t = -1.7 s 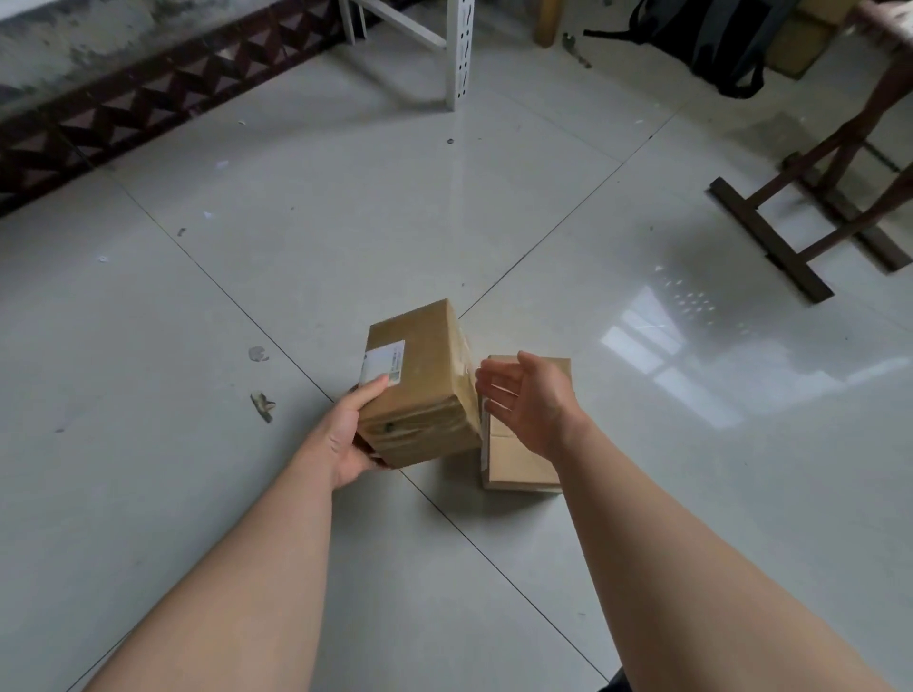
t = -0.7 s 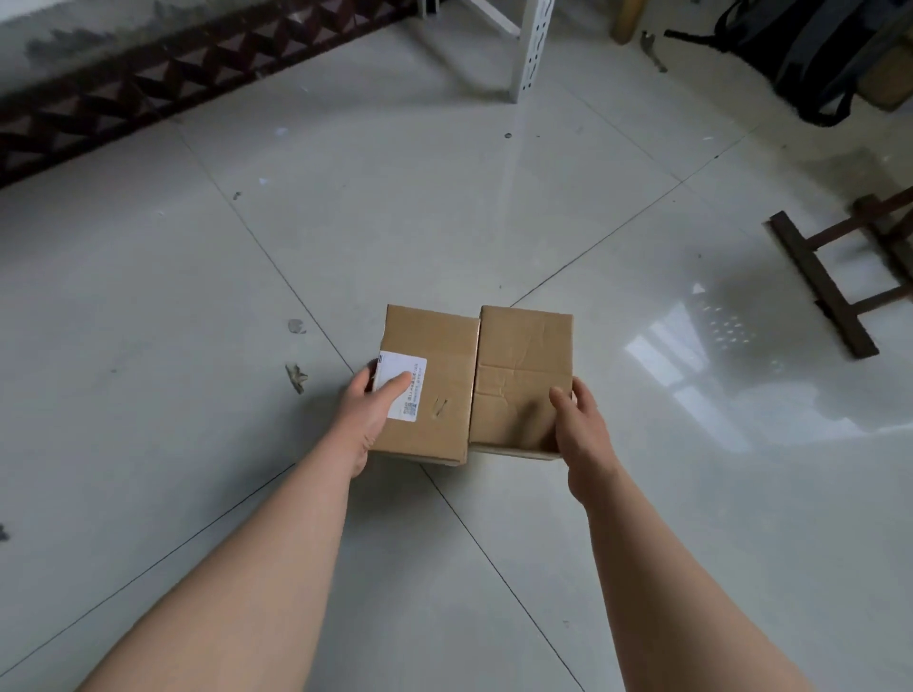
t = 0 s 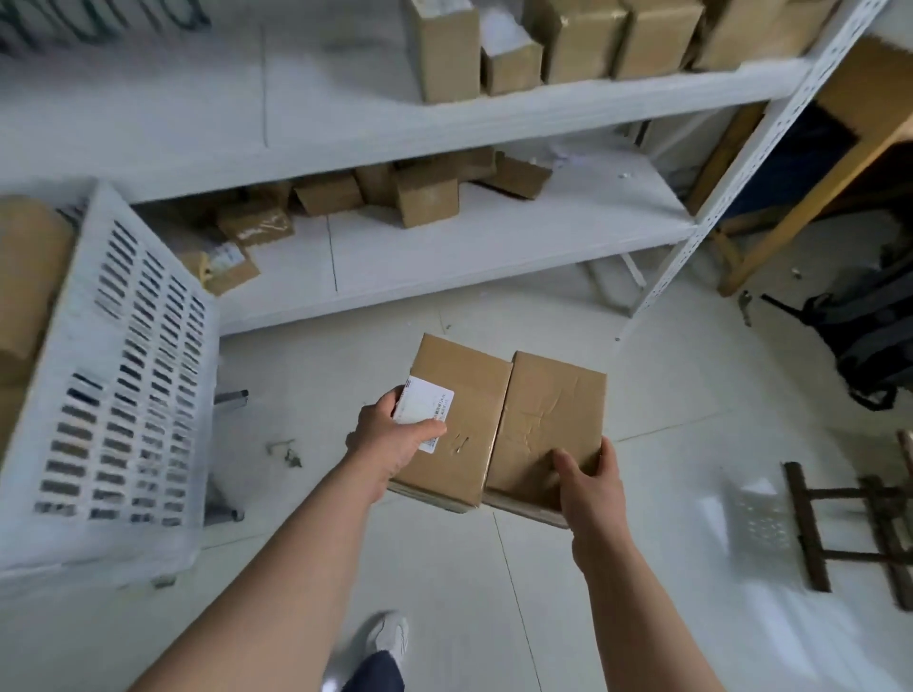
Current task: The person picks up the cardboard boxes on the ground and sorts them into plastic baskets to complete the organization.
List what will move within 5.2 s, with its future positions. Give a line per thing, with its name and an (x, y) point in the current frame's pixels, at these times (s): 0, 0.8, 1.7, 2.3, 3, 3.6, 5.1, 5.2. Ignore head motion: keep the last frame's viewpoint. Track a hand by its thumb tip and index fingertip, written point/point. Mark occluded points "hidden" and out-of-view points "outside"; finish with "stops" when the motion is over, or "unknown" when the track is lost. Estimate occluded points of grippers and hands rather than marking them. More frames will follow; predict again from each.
taped cardboard box with white label: (448, 421) outside outside outside outside stops
plain-topped cardboard box: (546, 435) outside outside outside outside stops
left hand: (447, 423)/(427, 393) outside outside outside outside outside outside outside
right hand: (558, 448)/(588, 431) outside outside outside outside outside outside outside

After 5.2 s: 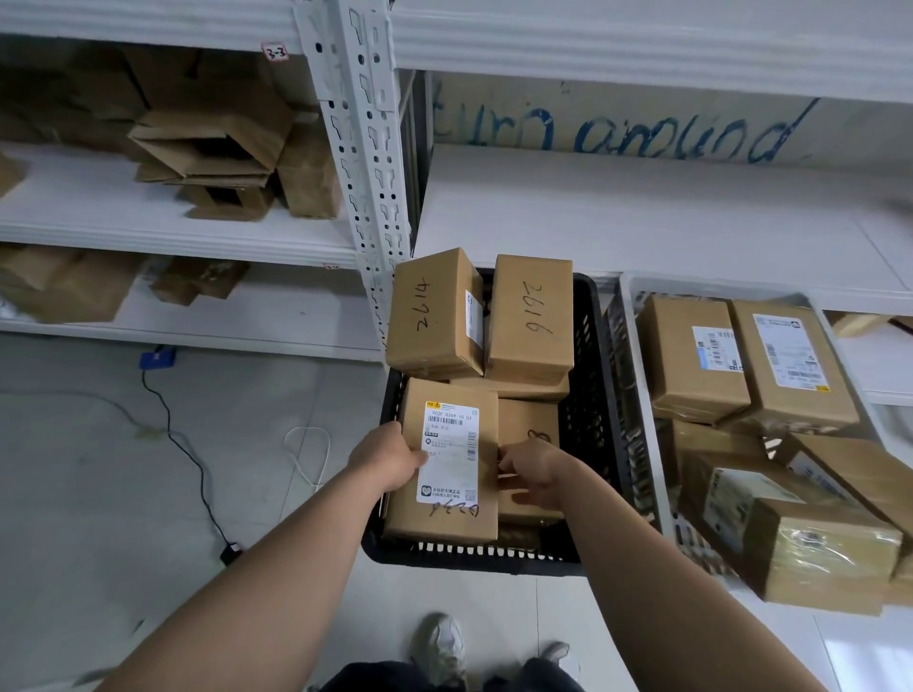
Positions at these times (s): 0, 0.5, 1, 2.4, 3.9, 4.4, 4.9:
cardboard box with large shipping label, marked 0236: (445, 459) (458, 476) (451, 482) (448, 495) (426, 494) stops
cardboard box marked 2618: (529, 457) (529, 457) (546, 447) (544, 476) (550, 522) stops
cardboard box marked 2616: (532, 317) (532, 317) (532, 317) (532, 317) (531, 408) (520, 444) (507, 470)
left hand: (425, 451)/(411, 442) (438, 472)/(431, 451) (436, 491)/(431, 433) (456, 453)/(446, 408) (502, 378)/(499, 366) (482, 427)/(495, 403) (463, 432)/(457, 427)
right hand: (505, 469)/(481, 469) (525, 485)/(499, 479) (555, 470)/(533, 462) (556, 445)/(541, 428) (573, 387)/(576, 405) (564, 432)/(578, 406) (574, 461)/(581, 471)

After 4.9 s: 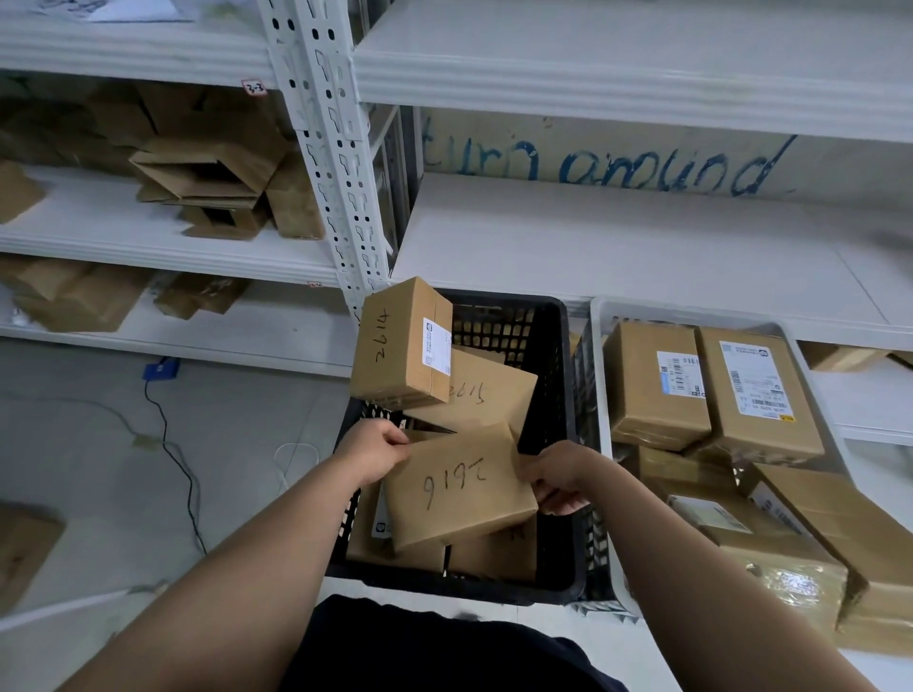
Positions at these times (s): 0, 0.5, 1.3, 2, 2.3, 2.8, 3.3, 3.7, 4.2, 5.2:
cardboard box marked 2614: (402, 342) (407, 343) (388, 324) (364, 303) (378, 306) (422, 322) (416, 363) (403, 355) (381, 353) (394, 321)
cardboard box marked 2615: (482, 394) (469, 380) (464, 363) (472, 324) (495, 300) (567, 351) (541, 365) (523, 405) (471, 406) (480, 403)
left hand: (414, 446)/(410, 442) (421, 367)/(363, 342) (389, 323)/(345, 287) (376, 317)/(321, 274) (395, 322)/(340, 270) (439, 342)/(383, 285) (433, 376)/(391, 312) (415, 373)/(370, 310) (393, 367)/(348, 306) (397, 330)/(358, 274)
right hand: (524, 481)/(531, 491) (499, 388)/(507, 372) (480, 409)/(486, 340) (478, 376)/(513, 298) (503, 349)/(544, 272) (559, 394)/(614, 316) (534, 403)/(586, 328) (529, 449)/(531, 353) (485, 464)/(495, 354) (476, 418)/(494, 357)

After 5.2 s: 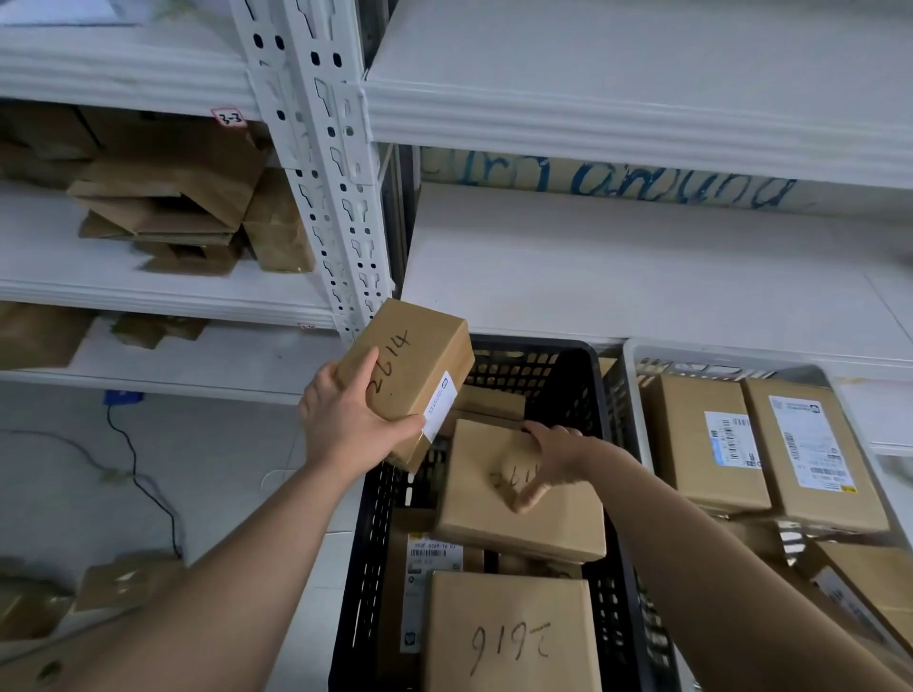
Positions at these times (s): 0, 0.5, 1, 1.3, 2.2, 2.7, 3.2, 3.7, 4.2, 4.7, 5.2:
cardboard box marked 2614: (407, 380) (408, 400) (392, 402) (382, 457) (382, 514) stops
cardboard box marked 2615: (519, 489) (519, 513) (517, 514) (518, 512) (520, 520) stops
small cardboard box with taped seam: (489, 407) (489, 407) (489, 407) (489, 407) (489, 407) (489, 407) (465, 408) (459, 413) (477, 414) (468, 424) (465, 437)
left hand: (423, 417)/(370, 344) (419, 440)/(379, 358) (413, 436)/(350, 360) (416, 521)/(346, 411) (480, 459)/(443, 430) (472, 453)/(440, 448) (479, 456)/(446, 461) (475, 460)/(441, 459) stops
right hand: (516, 509)/(524, 419) (530, 454)/(519, 452) (535, 452)/(523, 450) (527, 449)/(526, 456) (501, 429)/(521, 447) (480, 414)/(520, 453) (493, 425)/(506, 404) (497, 448)/(499, 385) (514, 438)/(513, 383) (522, 433)/(502, 395) (505, 452)/(501, 445)

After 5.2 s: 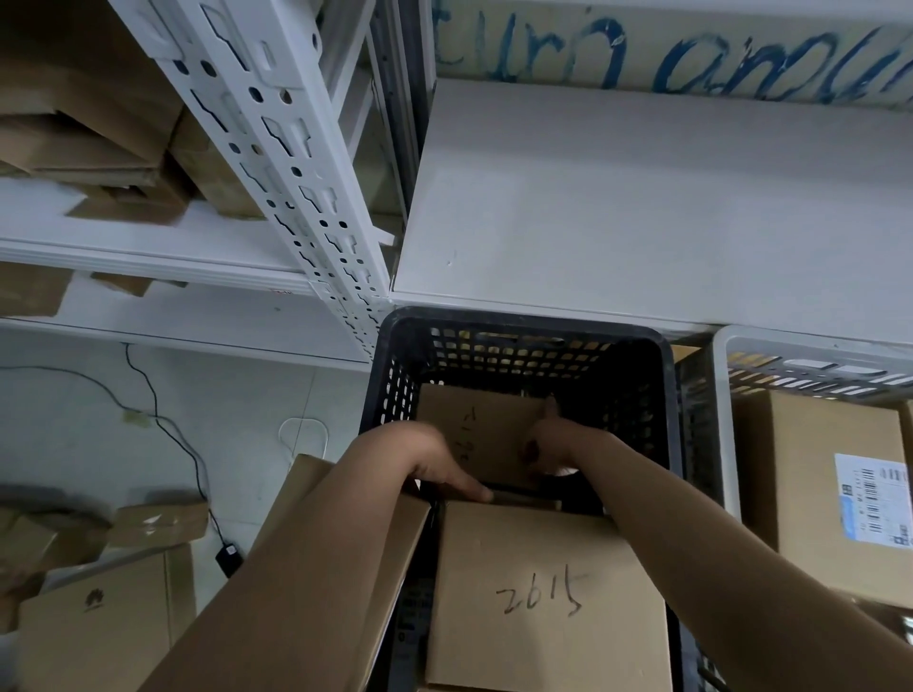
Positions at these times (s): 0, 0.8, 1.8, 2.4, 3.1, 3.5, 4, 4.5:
cardboard box marked 2614: (357, 564) (357, 564) (360, 582) (354, 569) (383, 496) (445, 438) (457, 417) (456, 422)
cardboard box marked 2615: (546, 598) (546, 598) (554, 607) (550, 611) (571, 521) (589, 485) (568, 448) (565, 443)
left hand: (488, 492)/(444, 477) (435, 371)/(457, 366) (383, 558)/(341, 466) (387, 515)/(356, 496) (390, 454)/(354, 438) (460, 391)/(412, 371) (440, 413)/(418, 368) (426, 432)/(405, 387)
right hand: (531, 460)/(528, 445) (404, 527)/(448, 515) (516, 563)/(612, 467) (547, 631)/(594, 461) (523, 495)/(646, 436) (521, 451)/(649, 440) (542, 488)/(620, 450) (567, 491)/(630, 444)

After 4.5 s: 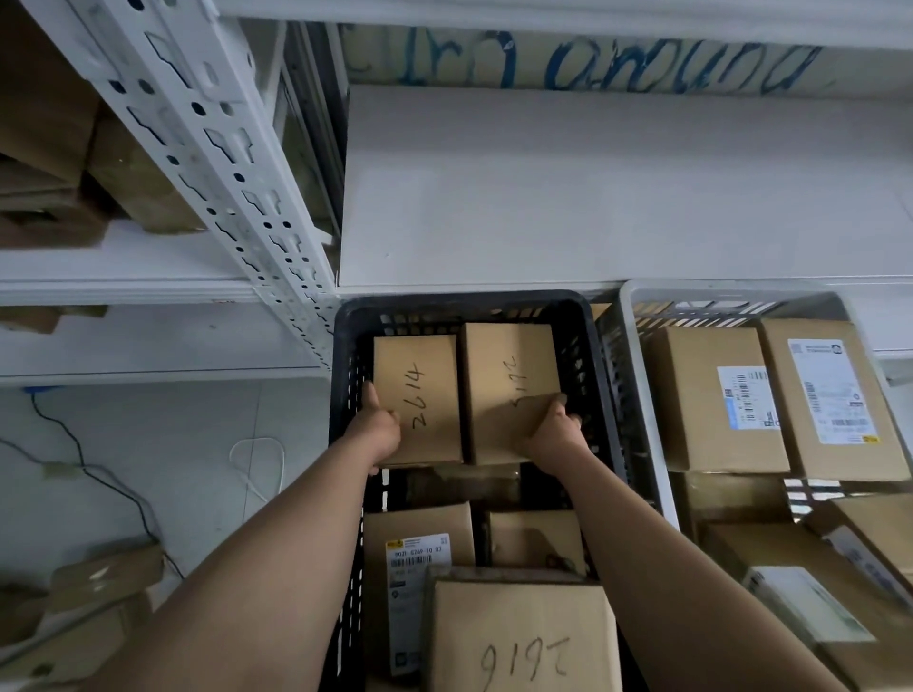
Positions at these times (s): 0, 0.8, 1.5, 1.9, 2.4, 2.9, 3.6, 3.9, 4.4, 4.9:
cardboard box with large shipping label, marked 0236: (411, 588) (411, 588) (411, 588) (411, 588) (411, 588) (411, 588) (408, 580) (432, 579) (447, 576) (412, 547)
cardboard box marked 2616: (524, 639) (524, 639) (510, 609) (484, 555) (464, 459) (544, 441) (563, 455) (566, 460) (579, 458) (582, 451)
cardboard box marked 2614: (417, 399) (415, 426) stops
cardboard box marked 2615: (512, 391) (541, 547) stops
left hand: (390, 413)/(364, 376) (414, 496)/(398, 487) (466, 605)/(436, 571) (424, 542)/(432, 499) (406, 452)/(388, 463) (444, 502)/(425, 488) (476, 606)/(396, 539) (485, 599)/(383, 531) (510, 604)/(406, 510) (489, 580)/(392, 486)
right hand: (522, 443)/(568, 394) (548, 528)/(562, 514) (578, 589)/(575, 582) (545, 571)/(540, 553) (529, 468)/(523, 486) (611, 464)/(595, 484) (632, 486)/(617, 505) (637, 493)/(615, 513) (651, 488)/(637, 513) (649, 478)/(638, 505)

